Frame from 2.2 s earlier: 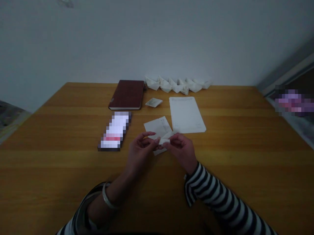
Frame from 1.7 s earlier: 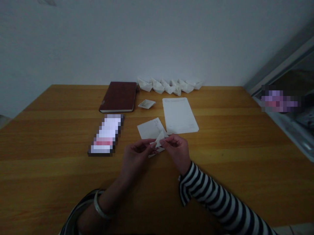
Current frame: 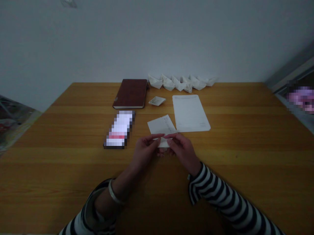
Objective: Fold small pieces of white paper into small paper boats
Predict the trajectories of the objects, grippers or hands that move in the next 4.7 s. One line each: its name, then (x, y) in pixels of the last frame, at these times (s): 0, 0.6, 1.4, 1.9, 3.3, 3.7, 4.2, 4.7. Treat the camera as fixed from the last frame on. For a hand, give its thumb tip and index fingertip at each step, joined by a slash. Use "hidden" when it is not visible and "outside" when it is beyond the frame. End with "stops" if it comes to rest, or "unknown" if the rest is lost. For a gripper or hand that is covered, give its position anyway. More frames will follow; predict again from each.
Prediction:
left hand: (165, 140)/(165, 135) (166, 139)/(164, 136) (165, 141)/(166, 141) (162, 137)/(167, 144) (163, 140)/(165, 142) (169, 143)/(172, 142) (167, 146)/(167, 135) (165, 144)/(166, 132)
right hand: (167, 141)/(165, 139) (166, 143)/(169, 146) (168, 143)/(165, 141) (174, 137)/(167, 139) (169, 139)/(169, 141) (175, 138)/(178, 139) (173, 139)/(169, 135) (168, 146)/(168, 131)

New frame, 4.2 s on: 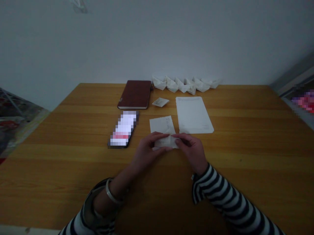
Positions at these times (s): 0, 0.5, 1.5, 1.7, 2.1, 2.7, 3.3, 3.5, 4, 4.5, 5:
small folded white paper: (167, 142) (169, 139) (169, 140) (170, 140) (172, 139) (167, 138) (168, 133) (168, 138) (167, 139) (169, 141) (172, 143)
left hand: (170, 147)/(170, 136) (168, 146)/(169, 133) (165, 137)/(166, 130) (167, 141)/(167, 131) (165, 140)/(169, 136) (166, 143)/(164, 133) (164, 140)/(162, 133) (164, 142)/(164, 135) (162, 139)/(163, 139) (159, 144)/(168, 143) (167, 143)/(168, 139)
right hand: (176, 140)/(172, 137) (171, 147)/(171, 132) (176, 138)/(175, 134) (169, 145)/(172, 133) (175, 140)/(175, 139) (171, 144)/(171, 138) (175, 140)/(174, 134) (172, 143)/(171, 136) (172, 143)/(172, 143) (173, 144)/(167, 143) (179, 136)/(178, 134)

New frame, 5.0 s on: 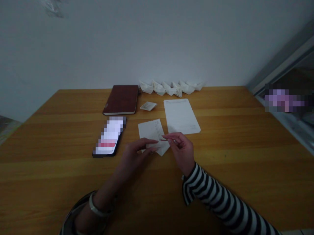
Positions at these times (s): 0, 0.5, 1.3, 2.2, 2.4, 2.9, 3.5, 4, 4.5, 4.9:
small folded white paper: (161, 147) (165, 141) (164, 143) (157, 145) (161, 143) (157, 141) (159, 144) (157, 141) (166, 142) (160, 148)
left hand: (156, 147)/(157, 143) (156, 148)/(160, 139) (157, 152)/(159, 147) (159, 148)/(154, 130) (162, 151)/(160, 133) (155, 142)/(152, 130) (155, 142)/(160, 135) (156, 143)/(154, 132) (165, 154)/(166, 140) (161, 147)/(160, 140)
right hand: (168, 139)/(167, 137) (166, 140)/(165, 143) (161, 150)/(162, 131) (166, 144)/(160, 144) (170, 142)/(164, 143) (167, 140)/(168, 134) (162, 143)/(160, 144) (162, 146)/(164, 137) (169, 141)/(169, 136) (161, 149)/(158, 147)

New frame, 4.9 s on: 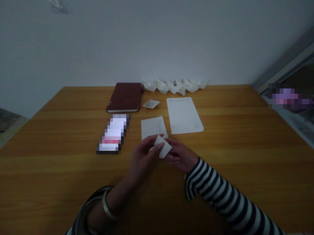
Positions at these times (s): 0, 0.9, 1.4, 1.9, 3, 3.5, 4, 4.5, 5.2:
small folded white paper: (163, 146) (157, 143) (155, 150) (163, 145) (155, 151) (153, 152) (153, 149) (157, 142) (160, 148)
left hand: (163, 145)/(162, 138) (162, 146)/(162, 144) (160, 144)/(158, 146) (162, 143)/(162, 137) (155, 142)/(156, 142) (159, 143)/(151, 133) (155, 141)/(153, 131) (157, 149)/(160, 137) (158, 145)/(161, 144)
right hand: (164, 147)/(161, 145) (164, 140)/(157, 142) (160, 148)/(156, 145) (167, 140)/(167, 136) (162, 147)/(159, 141) (157, 156)/(155, 146) (159, 153)/(157, 146) (162, 147)/(161, 141) (163, 144)/(163, 146)

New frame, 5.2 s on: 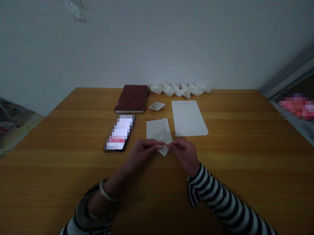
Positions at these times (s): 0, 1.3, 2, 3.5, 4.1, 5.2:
small folded white paper: (164, 149) (168, 144) (168, 142) (168, 145) (168, 146) (164, 150)
left hand: (162, 147)/(166, 145) (162, 142)/(161, 136) (163, 146)/(157, 147) (162, 148)/(165, 152) (165, 145)/(165, 150) (162, 143)/(160, 154)
right hand: (167, 146)/(167, 147) (172, 142)/(177, 146) (174, 142)/(178, 145) (174, 142)/(178, 144) (173, 143)/(177, 146) (167, 149)/(166, 146)

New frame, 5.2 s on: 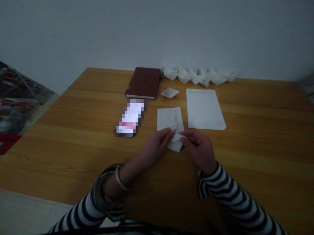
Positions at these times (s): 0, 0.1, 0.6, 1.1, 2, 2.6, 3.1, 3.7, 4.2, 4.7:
small folded white paper: (177, 140) (177, 141) (177, 142) (176, 145) (178, 134) (180, 133) (182, 136) (183, 134) (180, 132) (180, 131)
left hand: (175, 132)/(171, 144) (176, 133)/(171, 144) (177, 136)/(170, 145) (179, 142)/(169, 149) (178, 138)/(178, 131) (173, 133)/(175, 133) (171, 133)/(176, 134) (176, 137)/(176, 136) (177, 132)/(174, 132) (176, 131)/(167, 130)
right hand: (180, 139)/(179, 136) (180, 140)/(180, 137) (179, 140)/(181, 144) (180, 141)/(180, 148) (184, 137)/(184, 139) (183, 139)/(186, 126) (186, 141)/(186, 137) (186, 138)/(188, 135) (185, 135)/(187, 137) (185, 134)/(188, 136)

